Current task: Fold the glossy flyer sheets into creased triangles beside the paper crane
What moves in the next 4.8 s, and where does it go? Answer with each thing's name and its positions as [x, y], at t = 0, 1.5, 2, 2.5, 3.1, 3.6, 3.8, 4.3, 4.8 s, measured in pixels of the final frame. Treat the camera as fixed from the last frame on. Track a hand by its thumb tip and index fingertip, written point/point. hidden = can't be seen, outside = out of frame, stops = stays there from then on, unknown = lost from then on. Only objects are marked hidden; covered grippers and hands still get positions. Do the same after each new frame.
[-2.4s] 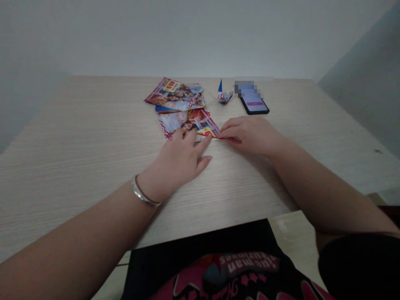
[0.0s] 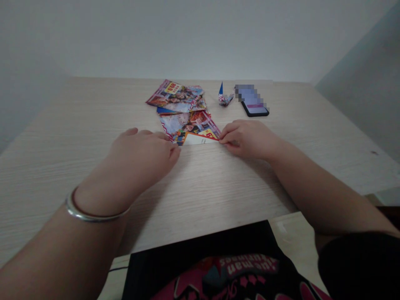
partly folded glossy flyer sheet: [191, 128] [192, 130] [192, 132] [195, 130] [197, 132] [204, 137] [205, 136] [209, 132] [206, 137]
right hand: [226, 145]/[222, 148] [212, 140]/[208, 141] [212, 143]/[210, 143] [229, 135]/[227, 134] [214, 144]/[213, 146] [224, 152]/[224, 153] [230, 152]/[231, 150] [239, 146]/[243, 143] unknown

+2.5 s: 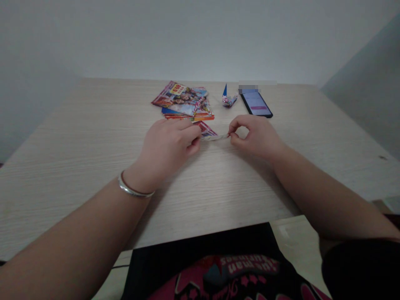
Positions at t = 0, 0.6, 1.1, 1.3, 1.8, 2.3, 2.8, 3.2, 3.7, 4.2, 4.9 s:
partly folded glossy flyer sheet: [200, 130] [203, 132] [209, 137] [210, 136] [214, 133] [211, 137] [211, 137] [213, 142] [218, 139] [212, 134] [210, 136]
left hand: [195, 136]/[193, 141] [199, 140]/[198, 143] [198, 150]/[195, 153] [195, 148]/[194, 150] [192, 141]/[190, 144] [204, 151]/[201, 155] [200, 148]/[198, 153] [195, 150]/[192, 154] [188, 152]/[184, 154] [201, 146]/[205, 145] [199, 152]/[200, 135]
right hand: [233, 136]/[230, 135] [218, 144]/[217, 146] [227, 152]/[228, 152] [233, 152]/[234, 151] [242, 146]/[246, 144] unknown

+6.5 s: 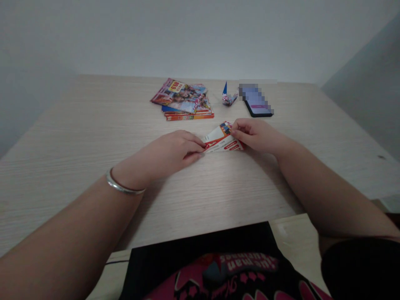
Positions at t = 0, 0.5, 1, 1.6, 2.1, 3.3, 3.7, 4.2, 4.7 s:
left hand: [204, 154]/[205, 156] [200, 151]/[207, 147] [205, 159]/[212, 149] [208, 167]/[217, 150] [204, 169]/[209, 153] [207, 169]/[214, 149] [208, 166]/[213, 149] [206, 164]/[208, 152] [208, 165]/[211, 150]
right hand: [229, 132]/[235, 139] [227, 135]/[230, 138] [230, 136]/[233, 139] [219, 140]/[222, 143] stops

